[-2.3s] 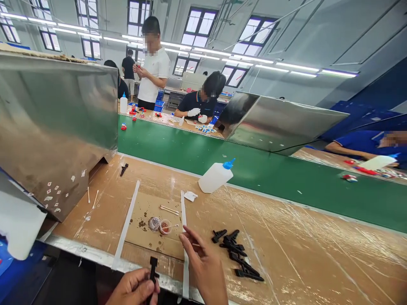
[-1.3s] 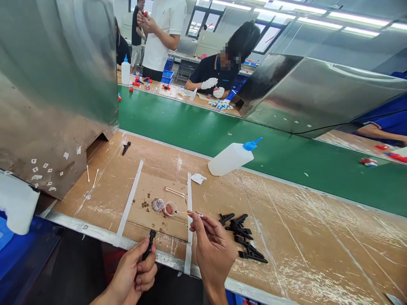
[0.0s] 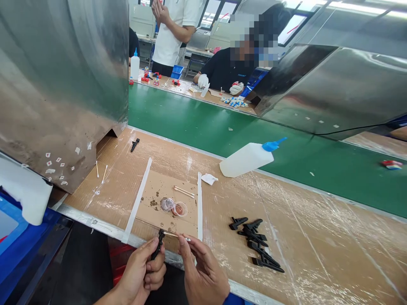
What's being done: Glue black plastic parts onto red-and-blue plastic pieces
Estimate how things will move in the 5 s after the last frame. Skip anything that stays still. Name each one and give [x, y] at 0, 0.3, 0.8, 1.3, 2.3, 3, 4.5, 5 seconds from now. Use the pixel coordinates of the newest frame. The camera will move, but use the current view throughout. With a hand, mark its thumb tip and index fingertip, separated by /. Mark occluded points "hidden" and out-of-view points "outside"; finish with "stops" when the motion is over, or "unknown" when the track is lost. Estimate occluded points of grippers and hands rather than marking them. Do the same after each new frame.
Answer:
black plastic part: [158, 243] [158, 243] [157, 241] [160, 250] [177, 282] [179, 286] [184, 284] [182, 290]
cotton swab applicator: [177, 236] [176, 239] [185, 206] stops
white tissue: [209, 179] [209, 179] [209, 179] [227, 181] [182, 271] [187, 279] [192, 267] [192, 280]
left hand: [158, 236]/[164, 250] [157, 236]/[163, 250] [154, 235]/[161, 249] [159, 248]/[161, 259] [177, 277]/[168, 299] [178, 282]/outside [179, 283]/[168, 304] [180, 287]/outside
right hand: [180, 243]/[182, 238] [180, 245]/[182, 241] [196, 212]/[195, 204] [225, 179]/[221, 180] [194, 273]/[187, 273] [190, 293]/[202, 288] [200, 277]/[196, 265] [198, 284]/[196, 282]

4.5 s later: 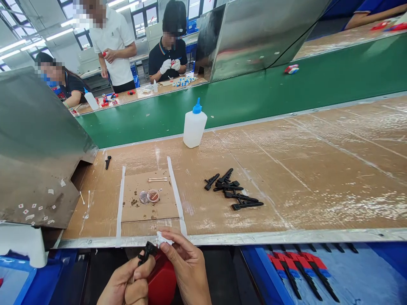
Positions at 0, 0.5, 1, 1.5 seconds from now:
black plastic part: [146, 253] [145, 258] [138, 249] [141, 251]
white tissue: [163, 240] [160, 250] [165, 234] [148, 251]
left hand: [139, 254]/[136, 274] [139, 256]/[136, 280] [130, 253]/[123, 271] [134, 252]/[135, 276]
right hand: [162, 243]/[161, 236] [157, 248]/[154, 247] [164, 240]/[161, 225] [153, 257]/[144, 249]

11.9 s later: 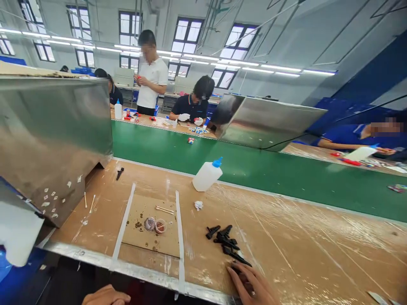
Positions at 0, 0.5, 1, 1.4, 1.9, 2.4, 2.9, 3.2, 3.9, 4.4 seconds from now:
black plastic part: [240, 271] [208, 281] [163, 295] [136, 264] [135, 270] [140, 269] stops

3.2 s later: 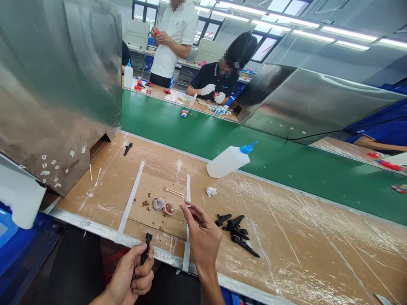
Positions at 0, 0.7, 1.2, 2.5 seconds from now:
right hand: [185, 208]/[186, 204] [186, 208]/[187, 205] [184, 206]/[185, 204] [184, 199]/[180, 202]

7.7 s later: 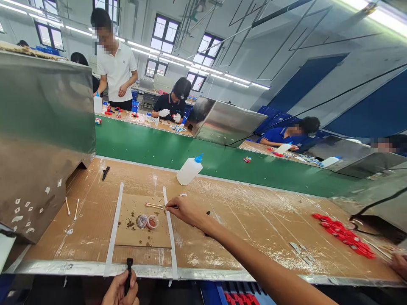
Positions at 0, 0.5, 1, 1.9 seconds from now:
cotton swab applicator: [163, 210] [176, 198] [186, 244] [158, 218]
right hand: [166, 208]/[167, 212] [177, 199]/[173, 198] [193, 235]/[187, 233] [162, 222]/[158, 218]

